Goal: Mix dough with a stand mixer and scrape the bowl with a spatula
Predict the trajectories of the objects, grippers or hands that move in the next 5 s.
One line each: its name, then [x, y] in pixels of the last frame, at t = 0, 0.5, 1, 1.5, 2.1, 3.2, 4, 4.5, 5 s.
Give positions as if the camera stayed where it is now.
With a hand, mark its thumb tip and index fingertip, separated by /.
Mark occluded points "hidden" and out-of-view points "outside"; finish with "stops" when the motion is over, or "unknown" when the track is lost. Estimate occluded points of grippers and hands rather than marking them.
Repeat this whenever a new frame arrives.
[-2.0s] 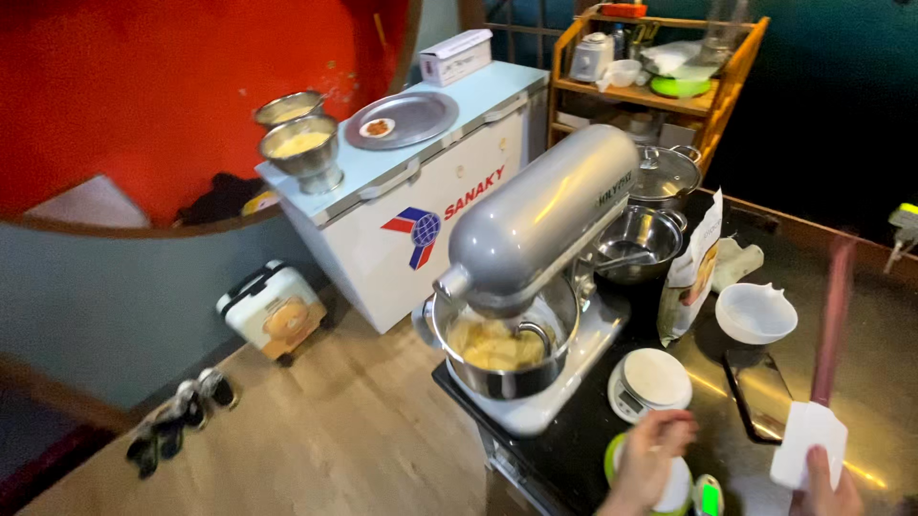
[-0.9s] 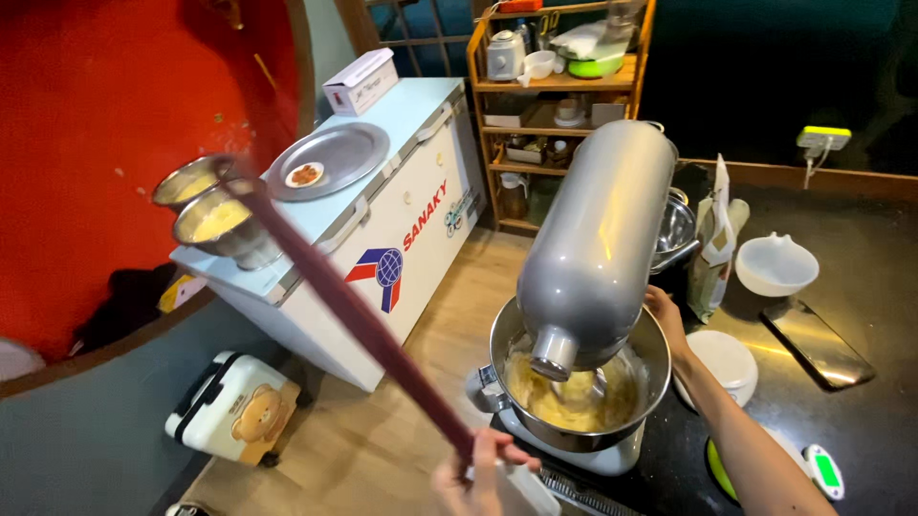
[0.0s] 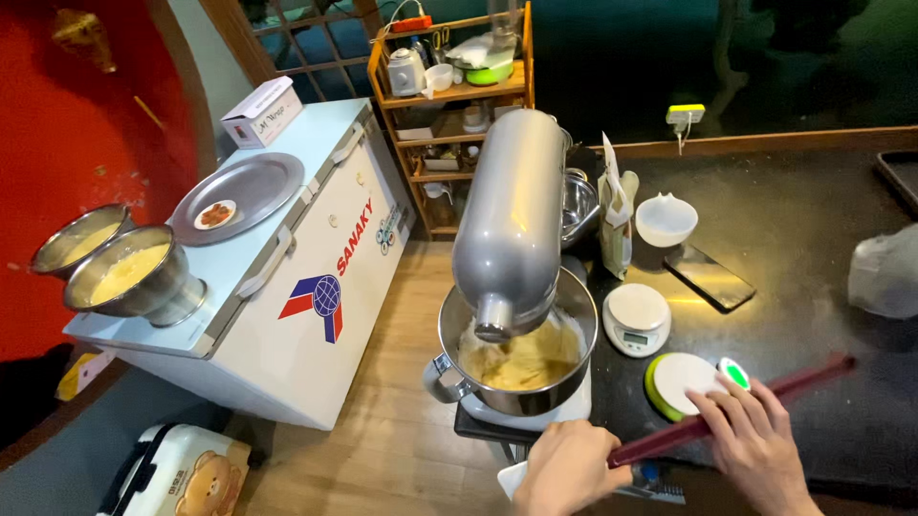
white spatula with dark red handle: [686, 430] [733, 415] [660, 437] [677, 425] [684, 375] [665, 352] stops
left hand: [637, 469]/[616, 464] [482, 385]/[439, 343] [480, 393]/[444, 359] [484, 390]/[443, 360] [468, 377]/[449, 354] [419, 360]/[436, 360] stops
right hand: [717, 415]/[690, 391] [736, 439]/[718, 466] [659, 426]/[652, 458] [674, 420]/[667, 453] [700, 395]/[677, 411] [580, 288]/[571, 287] [594, 270]/[573, 284] [557, 264]/[559, 262] [587, 284]/[575, 294]

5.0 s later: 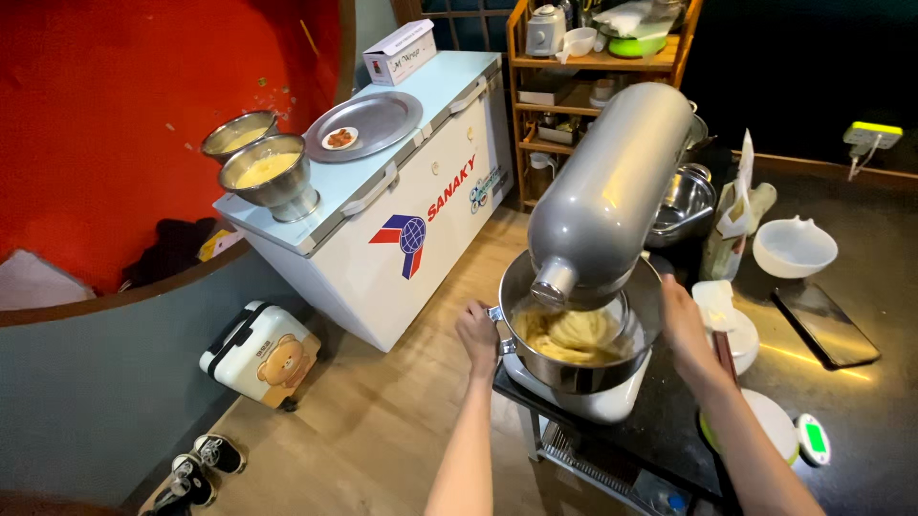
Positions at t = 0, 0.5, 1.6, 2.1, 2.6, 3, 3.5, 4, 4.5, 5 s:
right hand: [664, 269]/[649, 279] [671, 287]/[661, 279] [672, 285]/[664, 277] stops

